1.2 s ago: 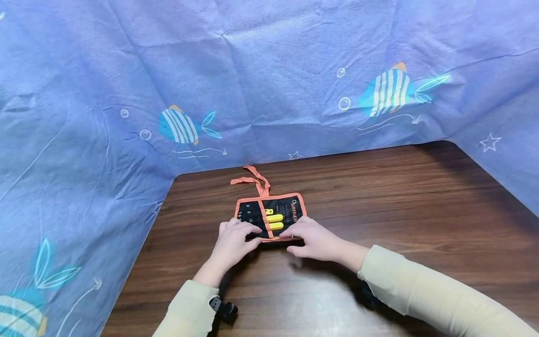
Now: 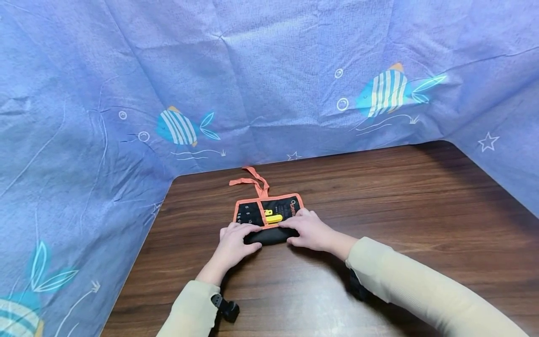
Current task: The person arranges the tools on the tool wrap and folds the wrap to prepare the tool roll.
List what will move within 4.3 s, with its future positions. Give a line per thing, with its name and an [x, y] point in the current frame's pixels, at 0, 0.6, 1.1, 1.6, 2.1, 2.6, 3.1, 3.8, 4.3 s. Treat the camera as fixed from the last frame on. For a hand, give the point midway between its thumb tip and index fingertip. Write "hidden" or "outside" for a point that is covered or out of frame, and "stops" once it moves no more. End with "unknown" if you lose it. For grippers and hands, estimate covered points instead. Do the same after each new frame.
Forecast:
left hand: [262, 238] [263, 240] [265, 240] [264, 238] [262, 234] [261, 230] [260, 222] [260, 217] [262, 218]
right hand: [283, 235] [282, 236] [282, 238] [282, 238] [281, 234] [279, 227] [278, 220] [278, 214] [278, 215]

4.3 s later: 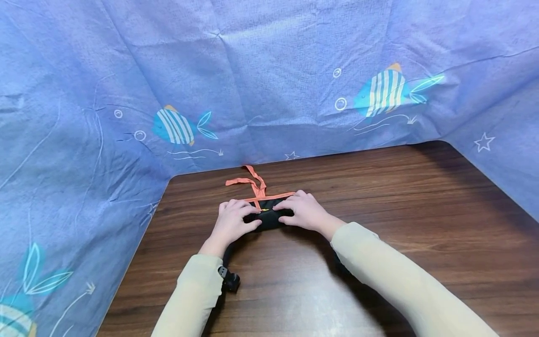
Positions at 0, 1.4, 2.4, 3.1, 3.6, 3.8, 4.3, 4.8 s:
left hand: [260, 218] [258, 218] [257, 214] [257, 212] [258, 217] [258, 215] [260, 213] [258, 206]

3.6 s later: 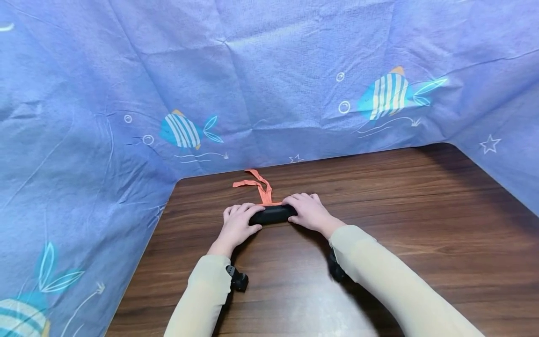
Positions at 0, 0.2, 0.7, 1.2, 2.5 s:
black tool wrap with orange trim and ties: [272, 213] [272, 214] [274, 212] [272, 208] [275, 202]
left hand: [263, 218] [263, 217] [265, 214] [263, 207] [258, 202]

